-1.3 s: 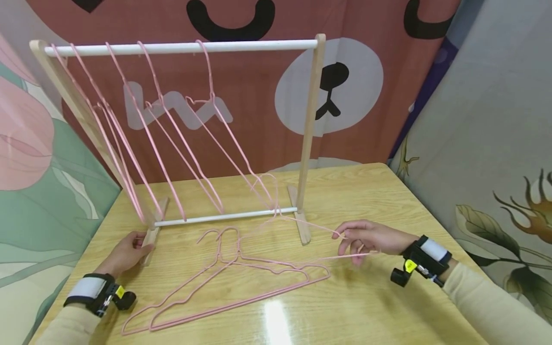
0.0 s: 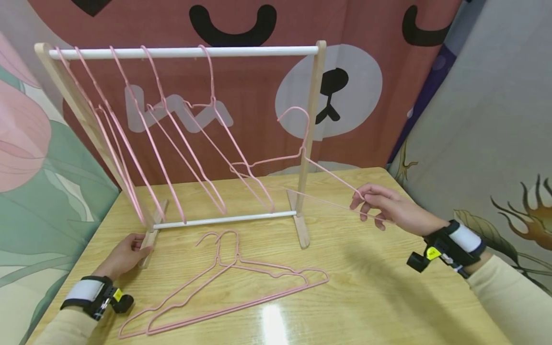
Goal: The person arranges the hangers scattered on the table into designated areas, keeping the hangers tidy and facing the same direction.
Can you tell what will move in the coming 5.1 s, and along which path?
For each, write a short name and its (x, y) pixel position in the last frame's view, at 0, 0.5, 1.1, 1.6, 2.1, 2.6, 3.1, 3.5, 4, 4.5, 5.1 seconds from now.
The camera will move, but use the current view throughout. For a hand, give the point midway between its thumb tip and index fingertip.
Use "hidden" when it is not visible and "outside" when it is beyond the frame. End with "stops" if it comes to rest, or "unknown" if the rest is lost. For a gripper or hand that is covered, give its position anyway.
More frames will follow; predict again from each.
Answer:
pink wire hanger: (303, 177) (300, 150) (282, 128) (269, 118) (260, 118) (259, 127) (259, 128) (256, 130) (256, 130) (251, 133) (246, 135)
right hand: (362, 199) (360, 176) (344, 159) (326, 151) (312, 148) (307, 158) (303, 164) (301, 165) (302, 165) (304, 167) (309, 174)

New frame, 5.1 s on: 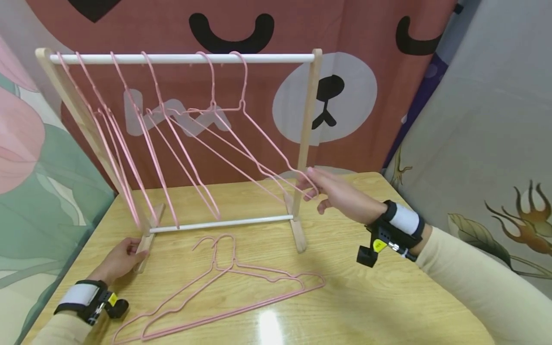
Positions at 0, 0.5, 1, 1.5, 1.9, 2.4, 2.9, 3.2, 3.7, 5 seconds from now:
right hand: (305, 176) (323, 190) (319, 223) (309, 249) (298, 270) (295, 278) (295, 282) (295, 283) (294, 282) (293, 278)

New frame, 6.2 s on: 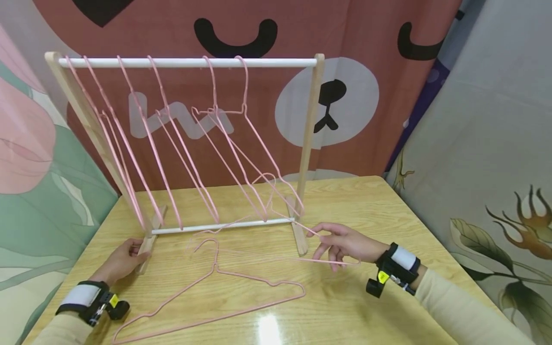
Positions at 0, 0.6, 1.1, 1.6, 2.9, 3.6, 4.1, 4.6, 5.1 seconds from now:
pink wire hanger: (270, 235) (287, 203) (293, 186) (296, 154) (275, 139) stops
right hand: (317, 239) (332, 214) (338, 204) (346, 181) (318, 162) (318, 168) (312, 170) (324, 168) (347, 168)

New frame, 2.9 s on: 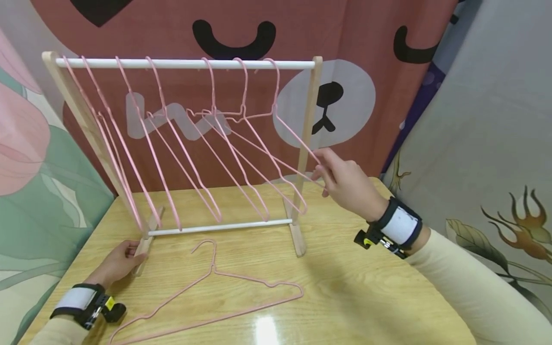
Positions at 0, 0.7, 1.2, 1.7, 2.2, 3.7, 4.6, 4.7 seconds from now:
right hand: (315, 163) (316, 169) (310, 171) (322, 169) (344, 169) (282, 274) (267, 287) (267, 286)

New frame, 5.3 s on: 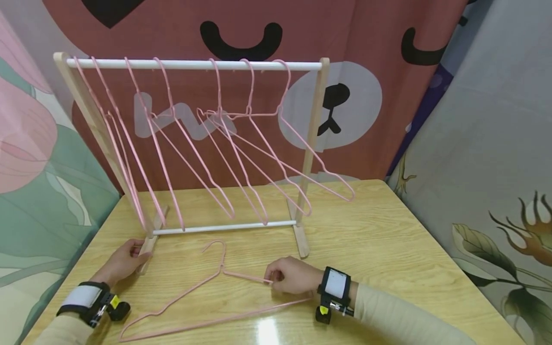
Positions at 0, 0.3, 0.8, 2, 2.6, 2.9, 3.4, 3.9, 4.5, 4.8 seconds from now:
pink wire hanger: (221, 295) (221, 294) (222, 294) (268, 214) (291, 186) (302, 170) (310, 150) (315, 133) (308, 136) (305, 141)
right hand: (271, 288) (270, 286) (272, 284) (309, 223) (334, 200) (345, 188) (361, 172) (368, 160) (355, 157) (351, 161)

